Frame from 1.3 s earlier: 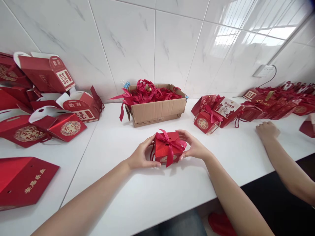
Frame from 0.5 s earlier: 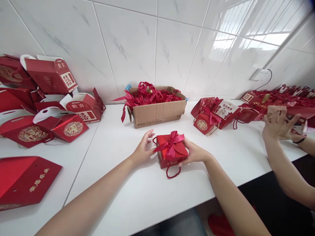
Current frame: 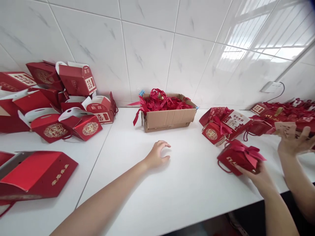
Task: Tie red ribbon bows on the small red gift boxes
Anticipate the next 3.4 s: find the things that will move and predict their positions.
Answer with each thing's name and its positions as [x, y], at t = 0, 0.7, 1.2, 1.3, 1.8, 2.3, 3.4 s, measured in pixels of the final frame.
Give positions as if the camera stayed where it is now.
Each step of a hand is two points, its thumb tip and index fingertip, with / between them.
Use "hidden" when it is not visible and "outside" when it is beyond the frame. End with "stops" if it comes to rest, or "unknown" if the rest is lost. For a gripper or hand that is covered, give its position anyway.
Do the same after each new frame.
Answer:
red gift box with bow and cord handle: [239, 158] [239, 145] [238, 138] stops
small red gift box with gold emblem: [42, 174] [42, 174] [26, 183] [26, 182] [146, 139] [172, 145] [166, 151]
left hand: [167, 157]/[170, 148] [169, 161]/[172, 150] [174, 174]/[176, 159] [173, 174]/[175, 159] [174, 175]/[175, 173] [168, 162]/[167, 159] [163, 147]/[164, 138]
right hand: [234, 165]/[241, 153] [229, 146]/[253, 138] outside/[50, 142] outside/[49, 141] [147, 150]/[154, 120] [181, 153]/[181, 135] [175, 147]/[174, 137]

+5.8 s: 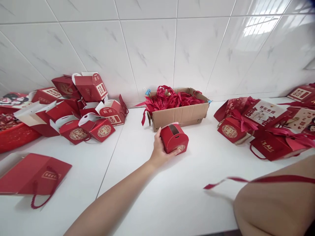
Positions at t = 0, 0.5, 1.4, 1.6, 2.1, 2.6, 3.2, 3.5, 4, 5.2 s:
small red gift box with gold emblem: [174, 139] [172, 141] [173, 142] [173, 142] [177, 146] [180, 149] [180, 155] [178, 154] [180, 155] [177, 153]
red satin ribbon: [237, 129] [224, 159] [222, 171] [223, 182] [224, 179] [217, 174] [216, 177] [212, 175] [214, 175] [195, 154]
left hand: [179, 151]/[160, 128] [176, 152]/[157, 129] [171, 138]/[173, 134] [170, 139]/[173, 136] [171, 144]/[176, 141] [174, 147]/[181, 146] [182, 146]/[184, 149] [184, 139]/[187, 142] [183, 143]/[187, 147] [155, 111]/[155, 113]

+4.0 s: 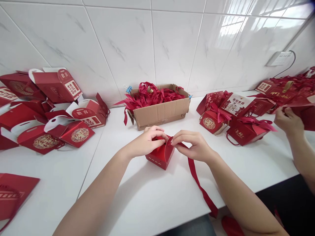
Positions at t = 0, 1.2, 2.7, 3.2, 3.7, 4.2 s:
red satin ribbon: [192, 167] [173, 150] [178, 155] [180, 157] [150, 136] [140, 142]
left hand: [165, 140]/[169, 143] [129, 109]/[129, 112] [150, 138]/[151, 141] [150, 131]/[149, 136] [87, 102]/[90, 104] [125, 129]/[120, 130]
right hand: [176, 145]/[172, 148] [170, 139]/[165, 137] [154, 135]/[156, 139] [152, 145]/[155, 139] [155, 148]/[159, 139] [149, 135]/[158, 136]

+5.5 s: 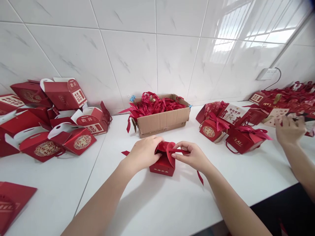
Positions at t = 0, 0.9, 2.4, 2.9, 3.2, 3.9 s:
small red gift box with gold emblem: [163, 160] [167, 160] [170, 164] stops
red satin ribbon: [172, 150] [179, 144] [177, 141] [173, 136] [162, 149] [172, 139]
left hand: [158, 152]/[164, 149] [173, 158]/[174, 147] [178, 160]/[171, 156] [171, 161]/[164, 143] [137, 136]/[138, 130] [171, 122]/[171, 117]
right hand: [172, 155]/[174, 152] [194, 139]/[190, 134] [180, 136]/[175, 142] [173, 137]/[173, 145] [170, 137]/[168, 145] [168, 134]/[164, 150]

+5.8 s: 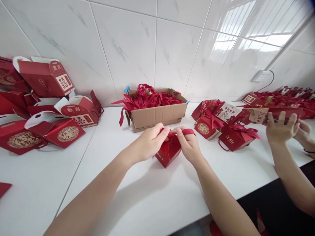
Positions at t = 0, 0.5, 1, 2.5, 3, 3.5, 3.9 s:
small red gift box with gold emblem: [167, 150] [168, 150] [165, 152] [160, 162] [161, 159] [160, 155] [164, 158]
red satin ribbon: [173, 132] [176, 133] [174, 137] [169, 130] [165, 133] [157, 129] [158, 128]
left hand: [170, 128]/[160, 140] [177, 130]/[179, 138] [173, 126]/[179, 129] [161, 119]/[162, 128] [159, 143]/[158, 151] [155, 122]/[155, 131] [161, 120]/[157, 129]
right hand: [177, 129]/[168, 135] [178, 130]/[171, 143] [160, 149]/[159, 138] [165, 131]/[168, 138] [166, 121]/[159, 128] [165, 127]/[173, 139] [168, 125]/[167, 137]

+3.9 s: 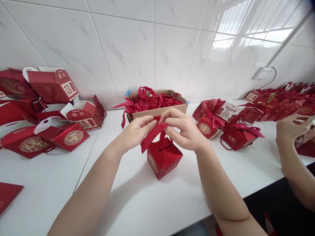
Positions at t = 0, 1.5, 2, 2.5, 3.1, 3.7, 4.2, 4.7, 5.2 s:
small red gift box with gold emblem: [164, 159] [166, 149] [167, 148] [165, 148] [169, 149] [167, 152] [169, 155] stops
red satin ribbon: [157, 130] [158, 136] [161, 139] [158, 139] [170, 139] [167, 145] stops
right hand: [167, 127]/[166, 138] [188, 135]/[188, 140] [187, 137]/[191, 143] [185, 119]/[185, 121] [174, 148]/[167, 132] [175, 144]/[178, 144] [178, 145]/[181, 145] stops

